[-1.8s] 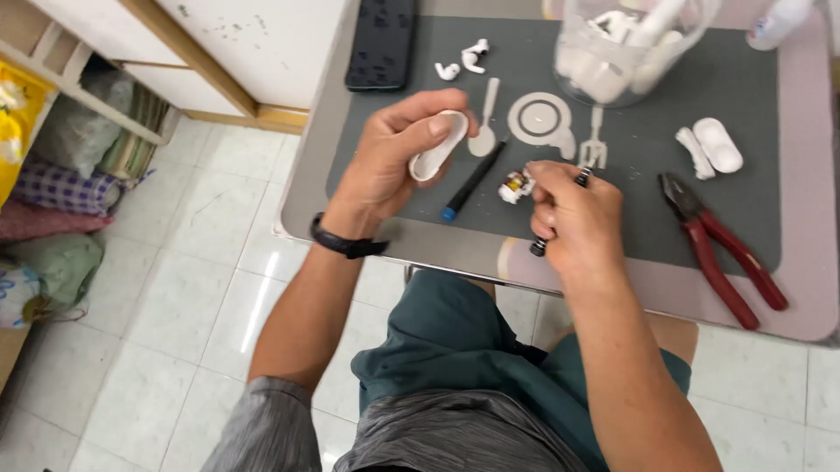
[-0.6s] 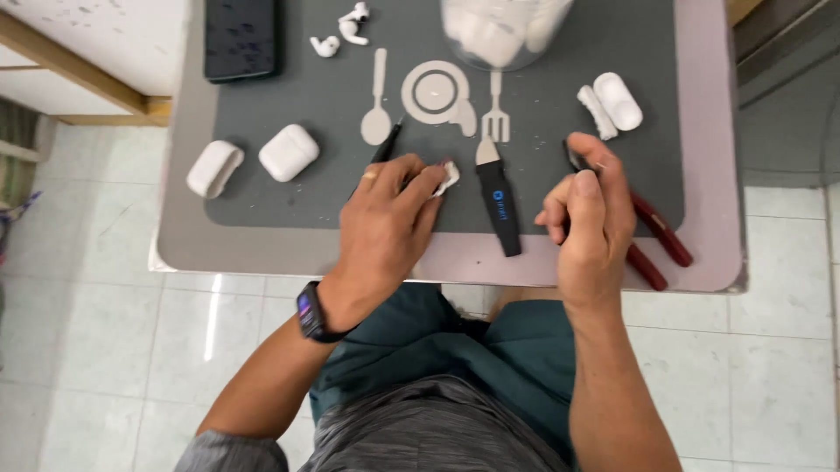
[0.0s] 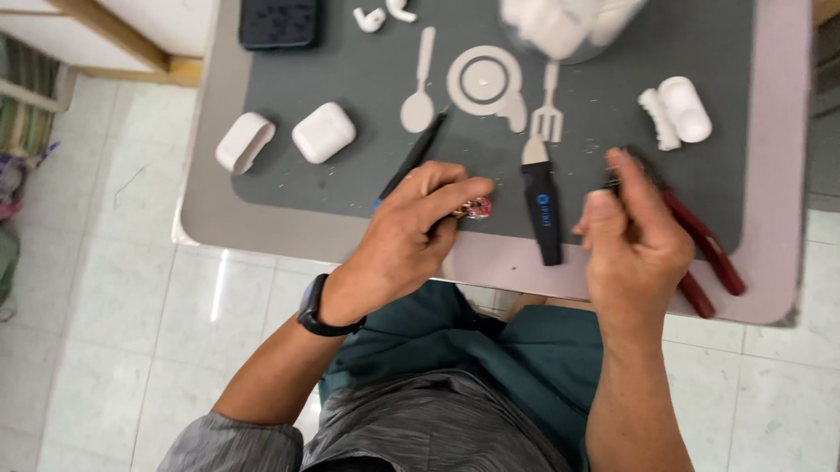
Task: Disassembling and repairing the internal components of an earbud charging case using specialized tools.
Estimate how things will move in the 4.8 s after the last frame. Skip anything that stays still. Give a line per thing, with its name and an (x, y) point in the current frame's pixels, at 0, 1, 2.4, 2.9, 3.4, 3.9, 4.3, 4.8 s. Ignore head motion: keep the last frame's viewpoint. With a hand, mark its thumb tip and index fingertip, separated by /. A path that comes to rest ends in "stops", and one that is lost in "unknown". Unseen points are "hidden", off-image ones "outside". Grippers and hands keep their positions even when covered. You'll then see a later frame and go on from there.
red circuit board and white frame assembly: (472, 207) (461, 211) (453, 218) (461, 211) (469, 227) (463, 213) stops
black precision screwdriver with silver rings: (613, 187) (573, 193) (596, 184) (634, 166) (587, 200) (603, 194) (609, 200) (601, 198)
left hand: (440, 211)/(486, 184) (448, 217)/(459, 180) (451, 221)/(447, 188) (491, 203)/(468, 166) (469, 231)/(489, 211) (460, 217)/(460, 191) (461, 225)/(450, 183) (461, 222)/(453, 181)
right hand: (599, 192)/(614, 155) (564, 189)/(573, 167) (601, 196)/(598, 173) (630, 184)/(627, 170) (575, 200)/(589, 202) (591, 193)/(601, 172) (614, 204)/(626, 205) (629, 198)/(652, 177)

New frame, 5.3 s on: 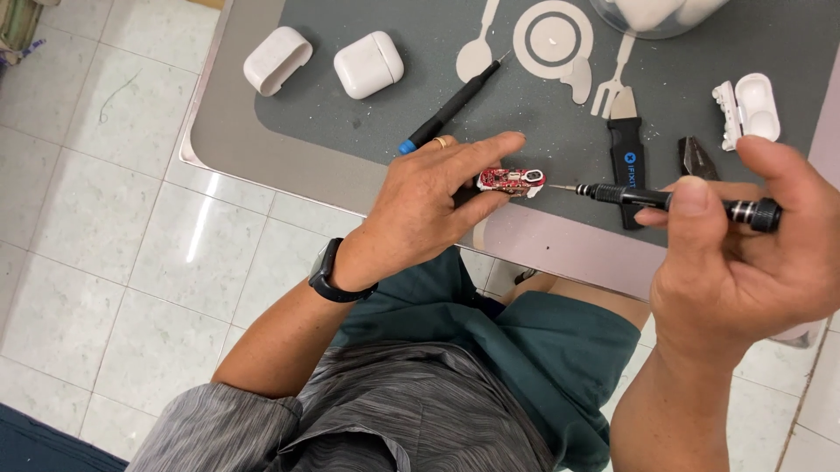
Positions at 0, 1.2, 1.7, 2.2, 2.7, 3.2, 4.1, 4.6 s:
red circuit board and white frame assembly: (511, 181) (515, 189) (516, 196) (519, 196) (520, 195) (519, 195) (525, 198) (525, 198)
black precision screwdriver with silver rings: (663, 201) (620, 207) (627, 211) (633, 208) (623, 221) (625, 225) (618, 216) (620, 209)
left hand: (507, 192)/(517, 138) (508, 201)/(514, 163) (511, 208)/(504, 196) (508, 204)/(523, 166) (512, 202)/(528, 165) (513, 208)/(525, 154) (525, 211)/(532, 182) (524, 211)/(532, 182)
right hand: (700, 171)/(747, 151) (635, 174)/(681, 152) (642, 176)/(694, 157) (648, 176)/(696, 152) (645, 186)/(677, 173) (644, 188)/(676, 176) (617, 176)/(620, 215) (617, 169)/(608, 193)

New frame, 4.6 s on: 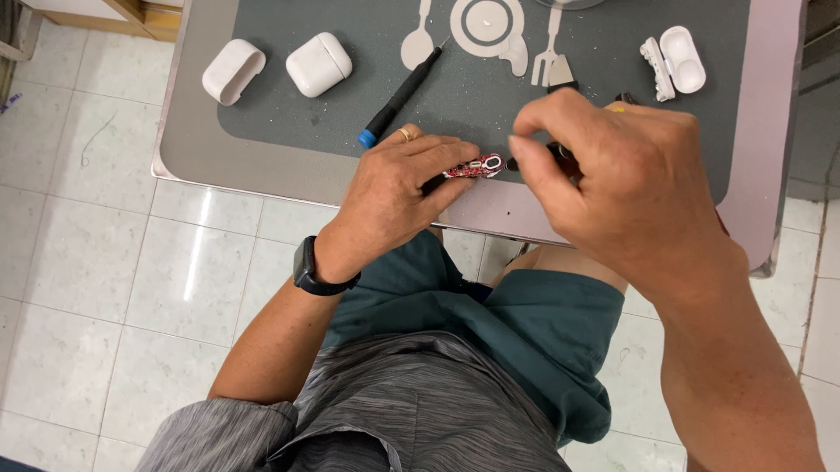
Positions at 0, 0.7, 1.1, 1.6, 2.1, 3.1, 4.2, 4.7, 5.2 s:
black precision screwdriver with silver rings: (551, 157) (537, 152) (532, 143) (533, 143) hidden hidden (523, 151) (523, 149) (517, 144)
left hand: (475, 179)/(478, 150) (475, 177)/(479, 153) (474, 172)/(481, 151) (473, 175)/(479, 151) (470, 176)/(474, 150) (464, 166)/(474, 144) (459, 172)/(468, 153) stops
right hand: (543, 121)/(537, 144) (550, 142)/(503, 111) (526, 122)/(502, 100) (547, 133)/(495, 91) (510, 144)/(524, 163) (512, 149)/(467, 110) (506, 144)/(496, 96) (487, 141)/(496, 109) (515, 130)/(483, 81)

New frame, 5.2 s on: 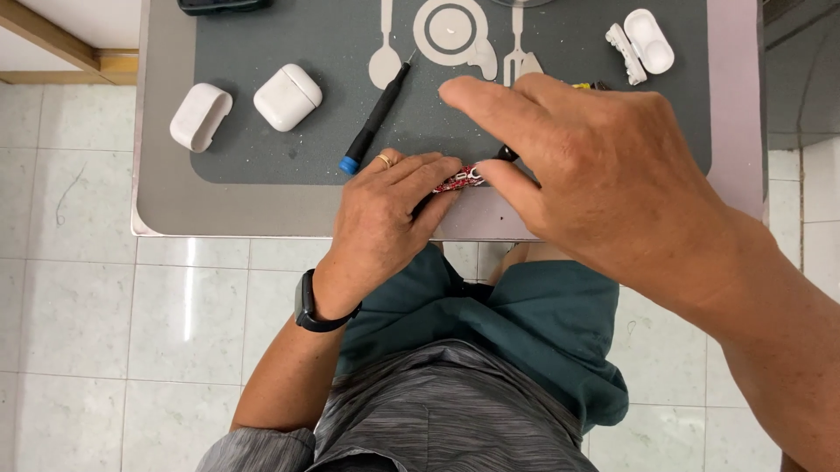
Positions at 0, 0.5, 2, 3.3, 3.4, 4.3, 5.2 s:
red circuit board and white frame assembly: (458, 180) (463, 177) (466, 177) (486, 165) (486, 165) (486, 165) (446, 153)
black precision screwdriver with silver rings: (508, 153) (504, 161) (521, 160) (576, 94) (581, 93) (627, 113) (563, 130)
left hand: (457, 186)/(459, 162) (456, 183)/(458, 164) (458, 184)/(460, 163) (479, 120)/(476, 93) (480, 104)/(471, 123) (454, 179)/(462, 123) (439, 162)/(438, 120)
right hand: (504, 140)/(465, 97) (527, 152)/(455, 106) (507, 144)/(482, 94) (583, 104)/(588, 26) (588, 102)/(596, 23) (648, 115)/(662, 91) (612, 121)/(602, 138)

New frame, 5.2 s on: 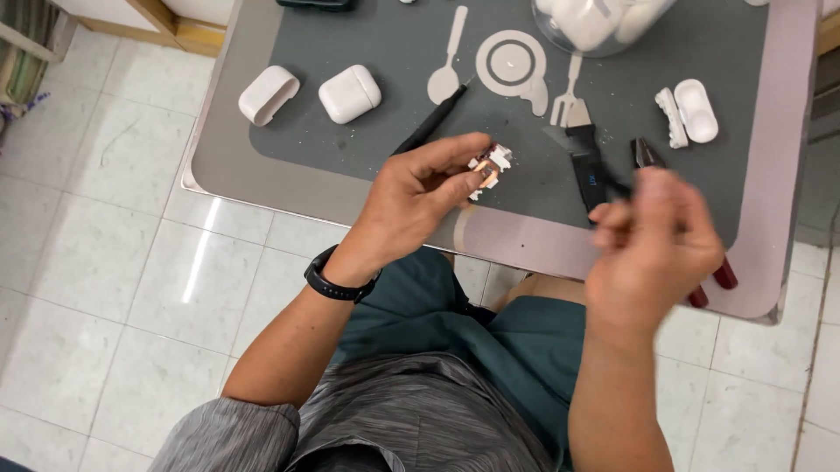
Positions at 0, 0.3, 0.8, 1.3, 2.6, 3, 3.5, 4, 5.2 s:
red circuit board and white frame assembly: (488, 170) (483, 160) (475, 158) (452, 147) (471, 167) (473, 167) (486, 174) (479, 174) (495, 184)
black precision screwdriver with silver rings: (601, 174) (642, 126) (596, 165) (529, 207) (526, 215) (570, 195) (534, 177) (526, 173) (534, 172)
left hand: (477, 179)/(485, 140) (469, 171)/(483, 137) (466, 167)/(479, 133) (445, 147)/(462, 121) (469, 176)/(474, 138) (459, 163)/(471, 130) (467, 173)/(481, 135) (464, 167)/(473, 145) (484, 182)/(485, 145)
right hand: (649, 175)/(636, 189) (625, 186)/(643, 138) (592, 180)/(566, 163) (532, 228)/(531, 195) (530, 227)/(524, 201) (555, 224)/(560, 181) (501, 181)/(506, 164) (501, 179)/(504, 165) (510, 185)/(510, 179)

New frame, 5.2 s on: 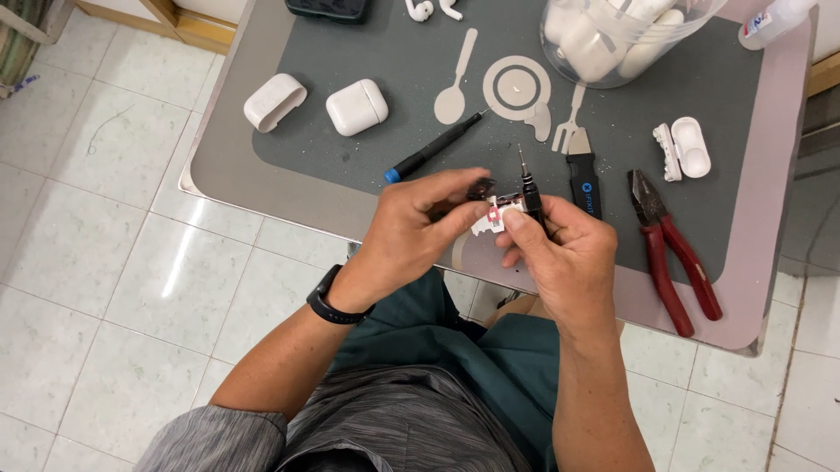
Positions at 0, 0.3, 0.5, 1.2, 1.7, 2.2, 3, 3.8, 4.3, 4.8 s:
black precision screwdriver with silver rings: (533, 201) (536, 202) (534, 204) (544, 214) (547, 209) (547, 219) (539, 221) (547, 205) (560, 208) (563, 216)
left hand: (484, 207)/(487, 172) (483, 215)/(490, 187) (486, 212)/(490, 185) (492, 223)/(496, 187) (491, 199)/(492, 178) (487, 186)/(492, 177) (483, 181)/(488, 163) (489, 181)/(493, 166) (514, 233)/(508, 187) (490, 231)/(494, 188)
right hand: (509, 212)/(509, 205) (514, 213)/(512, 206) (511, 215)/(506, 210) (517, 228)/(520, 214) (522, 225)/(525, 209) (522, 234)/(525, 215) (509, 241)/(518, 215) (515, 225)/(536, 186) (530, 222)/(546, 209) (533, 228)/(545, 209)

